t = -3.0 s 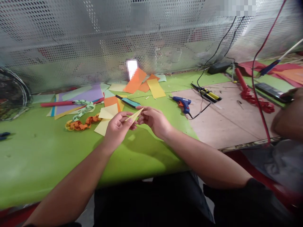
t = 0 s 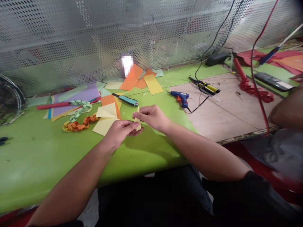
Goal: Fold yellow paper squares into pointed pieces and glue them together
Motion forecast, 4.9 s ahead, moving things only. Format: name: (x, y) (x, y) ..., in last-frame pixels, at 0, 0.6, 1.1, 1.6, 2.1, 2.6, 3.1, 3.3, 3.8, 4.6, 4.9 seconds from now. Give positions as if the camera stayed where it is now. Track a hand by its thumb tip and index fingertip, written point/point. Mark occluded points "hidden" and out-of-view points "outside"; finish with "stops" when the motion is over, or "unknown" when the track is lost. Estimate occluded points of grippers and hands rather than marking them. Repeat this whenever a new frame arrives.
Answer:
folded pointed yellow paper piece: (137, 122) (138, 120) (136, 120) (138, 121) (135, 118) (136, 118) (136, 118) (138, 119) (138, 123) (142, 112) (137, 117)
left hand: (140, 124)/(140, 127) (140, 123)/(140, 126) (139, 123)/(140, 123) (142, 125)/(142, 127) (138, 123)/(139, 124) (140, 124)/(140, 126) (139, 124)/(140, 124) (140, 124)/(141, 126) (143, 123)/(146, 130) (137, 123)/(142, 131) (138, 121)/(140, 124)
right hand: (131, 114)/(144, 122) (132, 111)/(139, 119) (131, 116)/(141, 122) (135, 110)/(139, 118) (136, 109)/(137, 111) (135, 109)/(139, 110) (135, 107)/(139, 111) (135, 107)/(139, 113) (133, 111)/(141, 117) (145, 95)/(147, 104) (138, 102)/(142, 110)

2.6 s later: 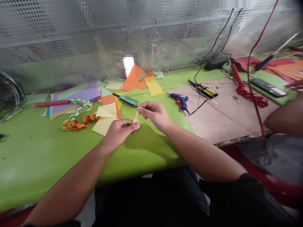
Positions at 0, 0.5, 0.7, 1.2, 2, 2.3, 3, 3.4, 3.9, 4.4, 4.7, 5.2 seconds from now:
folded pointed yellow paper piece: (137, 119) (136, 119) (138, 119) (137, 124) (142, 114) (137, 118) (135, 112) (132, 111) (145, 103) (144, 105) (143, 105) (140, 104)
creased yellow paper square: (107, 111) (107, 111) (107, 111) (107, 111) (107, 111) (107, 111) (107, 111) (107, 111) (109, 112) (112, 106) (125, 112) (126, 108)
left hand: (140, 125)/(140, 126) (139, 125)/(140, 125) (140, 125)/(141, 127) (144, 124)/(146, 131) (138, 124)/(142, 131) (138, 122)/(140, 125) (139, 120)/(139, 124) (138, 121)/(139, 121) (105, 119)/(109, 115) (105, 105)/(106, 106) (120, 110)/(120, 110) (110, 105)/(120, 104)
right hand: (136, 109)/(140, 111) (136, 108)/(139, 112) (136, 108)/(140, 114) (134, 112)/(141, 118) (146, 97)/(148, 105) (139, 103)/(142, 111) (132, 114)/(136, 118) (131, 115)/(134, 117) (148, 107)/(149, 105) (143, 102)/(144, 103) (130, 111)/(135, 98) (132, 114)/(127, 108)

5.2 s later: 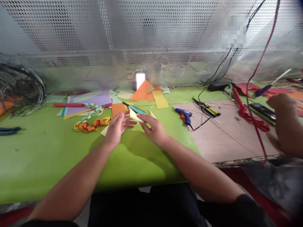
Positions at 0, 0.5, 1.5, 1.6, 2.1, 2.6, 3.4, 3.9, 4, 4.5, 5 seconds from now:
creased yellow paper square: (135, 117) (133, 119) (135, 125) (134, 125) (135, 125) (135, 122) (141, 122) (139, 125) (140, 126) (141, 128) (140, 129)
left hand: (124, 112)/(130, 112) (130, 117)/(130, 118) (132, 121)/(131, 125) (133, 121)/(130, 125) (131, 119)/(130, 125) (131, 118)/(133, 119) (134, 122)/(132, 129) (127, 120)/(132, 121) (132, 123)/(133, 122) (136, 123)/(135, 118) (137, 124)/(135, 122)
right hand: (141, 122)/(137, 117) (141, 120)/(138, 127) (140, 121)/(144, 130) (142, 120)/(145, 129) (144, 118)/(145, 127) (139, 122)/(146, 124) (145, 120)/(144, 121) (151, 121)/(146, 121) (150, 117)/(146, 120) (140, 127)/(139, 128) (143, 122)/(142, 123)

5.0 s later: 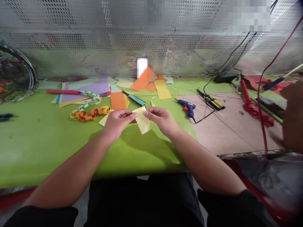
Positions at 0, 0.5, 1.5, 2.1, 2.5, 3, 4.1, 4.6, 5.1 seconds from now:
creased yellow paper square: (142, 119) (141, 119) (142, 130) (129, 112) (142, 122) (134, 114) (143, 117) (142, 120) (134, 113)
left hand: (137, 115)/(136, 113) (137, 114)/(135, 114) (141, 120)/(139, 118) (124, 102)/(120, 104) (141, 116)/(138, 114) (129, 106)/(125, 106) (130, 110)/(127, 110) (139, 117)/(138, 115) (128, 109)/(126, 107)
right hand: (144, 113)/(143, 114) (144, 112)/(143, 115) (139, 121)/(143, 125) (153, 106)/(152, 109) (140, 116)/(141, 118) (152, 108)/(151, 110) (150, 111)/(148, 112) (144, 115)/(143, 114) (155, 111)/(154, 112)

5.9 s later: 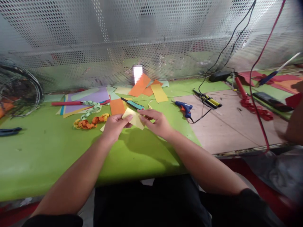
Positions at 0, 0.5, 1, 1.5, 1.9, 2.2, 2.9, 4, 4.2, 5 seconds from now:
creased yellow paper square: (134, 119) (136, 125) (143, 135) (144, 136) stops
left hand: (133, 116)/(132, 116) (134, 119)/(128, 125) (138, 131)/(135, 125) (138, 140)/(141, 133) (136, 142)/(142, 132) (136, 141)/(141, 132) (136, 141)/(143, 132) (136, 142)/(144, 133) (136, 141)/(145, 133) (136, 143)/(142, 135)
right hand: (141, 117)/(138, 110) (139, 124)/(137, 113) (146, 129)/(146, 126) (149, 129)/(144, 128) (149, 133)/(143, 131) (149, 135)/(142, 133) (149, 136)/(143, 134) stops

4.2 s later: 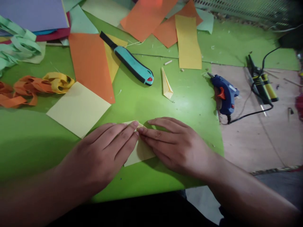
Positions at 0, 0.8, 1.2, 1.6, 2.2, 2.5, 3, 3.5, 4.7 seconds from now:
left hand: (126, 150)/(145, 138) (126, 150)/(138, 137) (124, 148)/(139, 133) (125, 149)/(141, 134) (124, 147)/(135, 137) (120, 147)/(138, 137) (119, 149)/(141, 136) (118, 149)/(138, 135) (116, 146)/(138, 134)
right hand: (151, 145)/(140, 140) (151, 144)/(143, 141) (151, 144)/(143, 140) (151, 144)/(142, 139) (154, 144)/(143, 138) (154, 145)/(141, 141) (153, 145)/(139, 140) (148, 145)/(137, 135) (155, 143)/(145, 128)

